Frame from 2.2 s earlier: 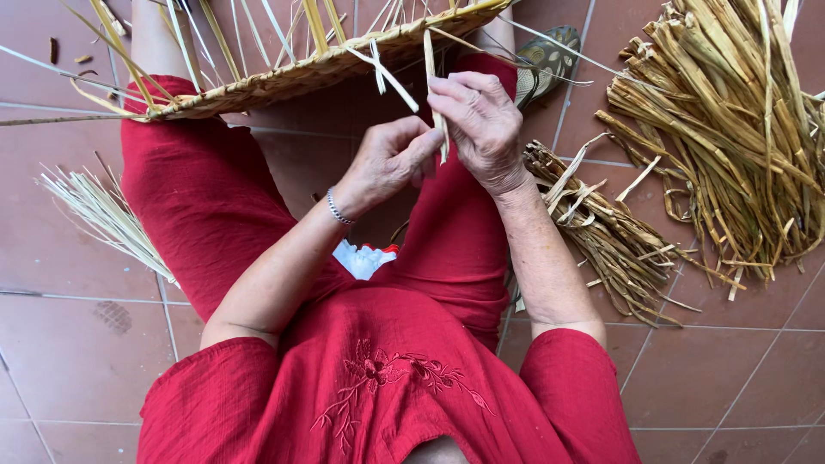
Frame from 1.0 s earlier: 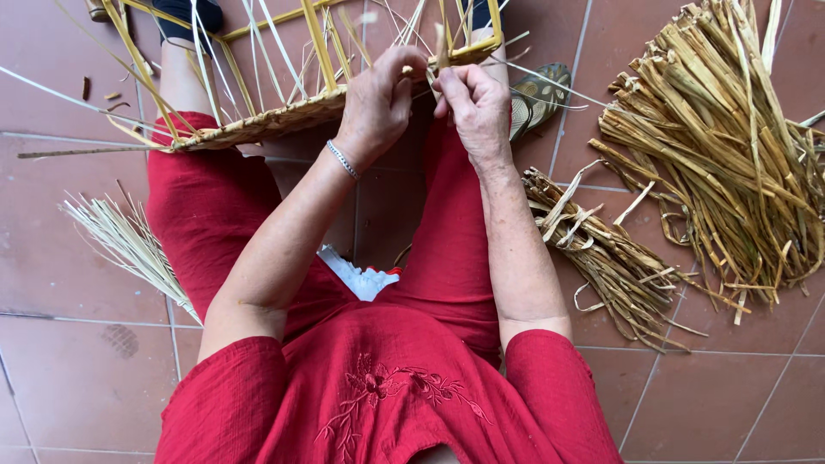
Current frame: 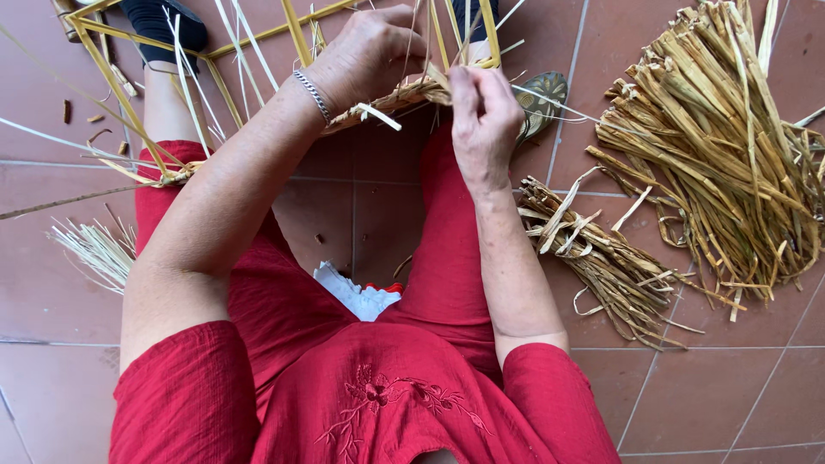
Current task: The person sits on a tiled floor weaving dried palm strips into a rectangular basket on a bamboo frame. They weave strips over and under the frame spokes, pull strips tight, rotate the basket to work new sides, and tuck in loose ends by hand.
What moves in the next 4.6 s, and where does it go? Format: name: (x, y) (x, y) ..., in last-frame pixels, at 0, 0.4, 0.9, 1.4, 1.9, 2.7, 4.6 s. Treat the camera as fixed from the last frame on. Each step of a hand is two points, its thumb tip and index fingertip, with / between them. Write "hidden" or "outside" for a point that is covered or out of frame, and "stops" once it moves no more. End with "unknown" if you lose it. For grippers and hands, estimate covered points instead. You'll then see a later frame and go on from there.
woven basket on yellow frame: (333, 121) (334, 116) (344, 114) (349, 115) (340, 122) (346, 118) (367, 113)
short dried palm strip: (438, 84) (433, 72) (448, 72) (439, 82) (473, 116) (467, 98) (458, 67)
left hand: (420, 64)/(421, 57) (425, 66)/(434, 47) (446, 73)/(441, 59) (442, 79)/(433, 68) (414, 85)/(437, 67) (438, 93)/(441, 79) (428, 31)/(450, 10)
right hand: (456, 70)/(456, 79) (438, 103)/(451, 85) (439, 86)/(458, 88) (448, 95)/(457, 89) (498, 136)/(503, 135) (490, 99)/(488, 107) (473, 84)/(481, 94)

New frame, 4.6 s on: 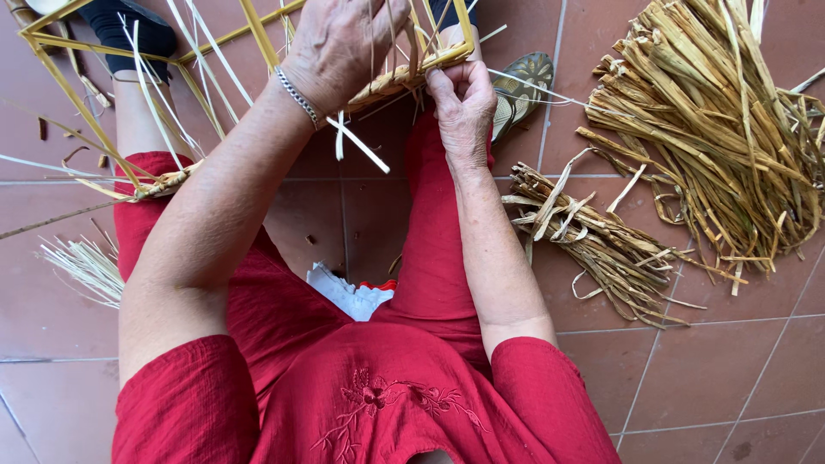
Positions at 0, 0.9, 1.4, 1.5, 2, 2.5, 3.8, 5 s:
woven basket on yellow frame: (329, 111) (328, 112) (338, 109) (331, 110) (323, 116) (326, 118) (276, 116) (276, 106)
short dried palm strip: (415, 54) (409, 54) (419, 60) (413, 61) (433, 82) (433, 85) (430, 68) (419, 53)
left hand: (378, 22)/outside (428, 35)/(420, 30) (428, 62)/(432, 44) (423, 65)/(438, 33) (419, 60)/(436, 40) (434, 64)/(429, 54) (405, 22)/outside (434, 48)/(425, 40)
right hand: (434, 70)/(444, 79) (430, 74)/(441, 81) (430, 74)/(445, 76) (429, 77)/(442, 76) (444, 99)/(449, 104) (440, 99)/(451, 95) (447, 62)/(455, 66) (429, 70)/(443, 73)

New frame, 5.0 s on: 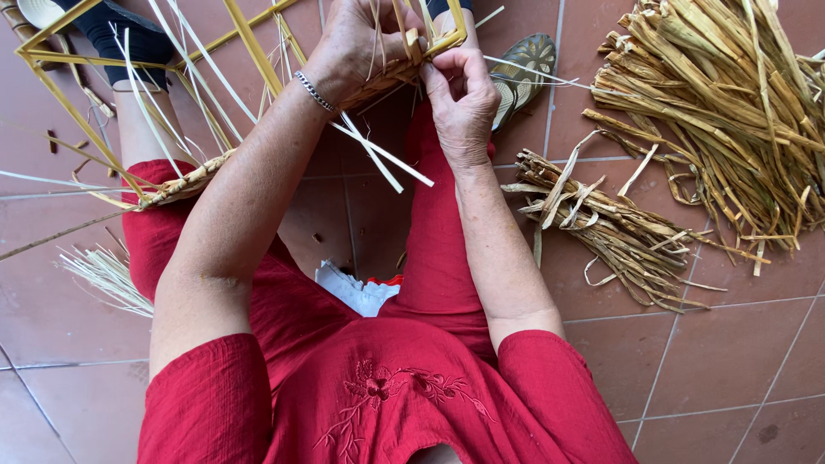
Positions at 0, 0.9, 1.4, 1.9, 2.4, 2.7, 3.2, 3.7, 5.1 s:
woven basket on yellow frame: (277, 110) (273, 96) (270, 97) (280, 91) (278, 88) (276, 88) (273, 85) (269, 82) (288, 97)
short dried palm strip: (414, 46) (455, 65) (449, 76) (442, 40) (443, 39) (438, 46) (437, 48) (437, 51) (455, 63)
left hand: (429, 40)/(420, 34) (423, 44)/(420, 45) (444, 46)/(445, 30) (443, 16)/(438, 3) (437, 23)/(441, 21) (434, 24)/(443, 26) (439, 25)/(440, 30) (437, 37)/(441, 37) (417, 36)/(439, 29)
right hand: (426, 63)/(439, 65) (477, 70)/(486, 78) (456, 12)/(469, 5) (462, 43)/(476, 42) (457, 39)/(473, 43) (454, 43)/(472, 48) (451, 48)/(468, 51) (450, 50)/(467, 53) (467, 65)/(478, 64)

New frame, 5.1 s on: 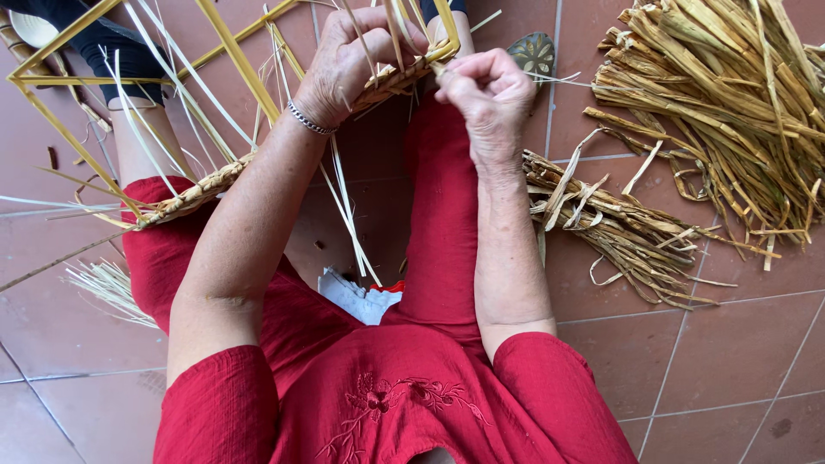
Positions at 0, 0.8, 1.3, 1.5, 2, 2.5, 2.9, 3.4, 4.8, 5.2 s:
woven basket on yellow frame: (273, 116) (273, 112) (276, 112) (275, 111) (272, 107) (275, 109) (273, 105) (294, 122) (320, 99) (298, 111)
short dried palm strip: (440, 72) (444, 38) (438, 53) (438, 52) (439, 50) (441, 53) (435, 52) hidden hidden hidden
left hand: (398, 48)/(421, 40) (412, 22)/(431, 16) (444, 27)/(434, 15) (439, 33)/(425, 37) (437, 13)/(427, 43) (452, 46)/outside outside/(435, 44) (270, 184)/(275, 170) (66, 48)/(81, 67) (44, 67)/(63, 91)
right hand: (452, 74)/(462, 73) (450, 40)/(468, 32) (458, 51)/(472, 43) (447, 55)/(464, 51) (447, 53)/(465, 52) (451, 62)/(464, 55) (444, 59)/(456, 64) (485, 55)/(486, 49) outside (527, 152)/(569, 115)

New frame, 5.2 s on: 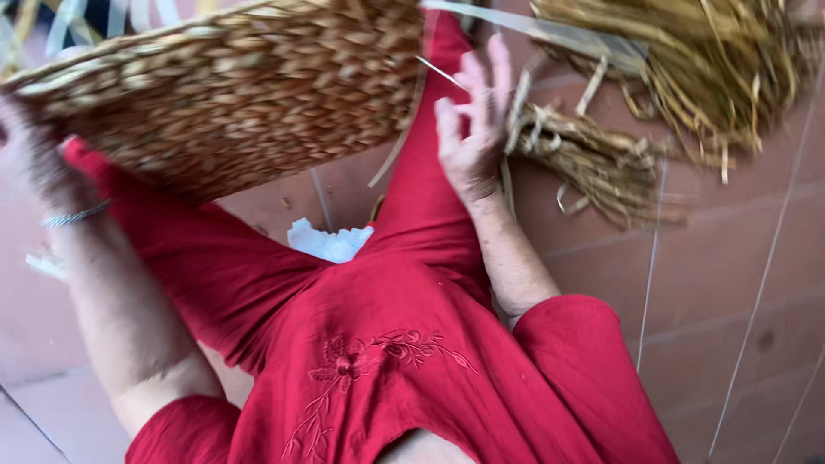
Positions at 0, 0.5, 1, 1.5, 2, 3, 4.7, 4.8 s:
woven basket on yellow frame: (245, 97) (222, 84) (195, 68) stops
small tied bundle of palm strips: (586, 157) (574, 159) (594, 161) (625, 160) (572, 120) (581, 122) (591, 135) (587, 140)
long dried palm strip: hidden hidden hidden hidden (580, 218) (685, 149) (688, 130) (693, 138)
right hand: (448, 102)/(472, 62) (521, 135)/(527, 137) (505, 162)/(507, 163) (638, 187)/(629, 181) (617, 176)/(608, 166) (631, 151)/(630, 145) (702, 128)/(713, 130) (784, 133)/(774, 138)

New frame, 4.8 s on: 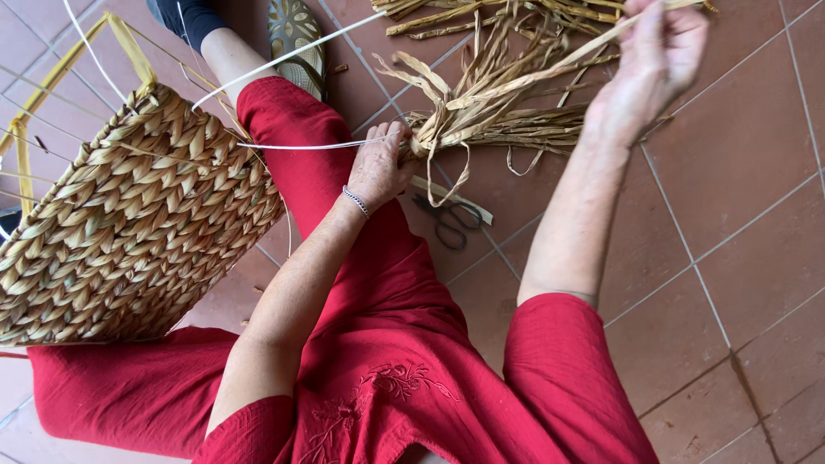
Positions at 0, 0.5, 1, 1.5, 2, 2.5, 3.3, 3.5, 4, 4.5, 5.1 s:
woven basket on yellow frame: (139, 219) (139, 219) (139, 219) (181, 211) (197, 205) (200, 200) (205, 197) (209, 199) (203, 204) (209, 196) (197, 208)
small tied bundle of palm strips: (487, 106) (494, 108) (433, 93) stops
long dried palm strip: (580, 54) (444, 88) (292, 125) (215, 88) (207, 84) (215, 82) (218, 82) (228, 81) (270, 94) (349, 69) (281, 85)
left hand: (413, 165)/(408, 136) (417, 162)/(413, 122) (286, 192)/(284, 184) (161, 70)/(166, 66) (196, 81)/(203, 78) (204, 82)/(220, 75) (206, 71)/(214, 70) (196, 62)/(210, 67) (192, 80)/(195, 66) (215, 76)/(204, 49) (198, 66)/(160, 19)

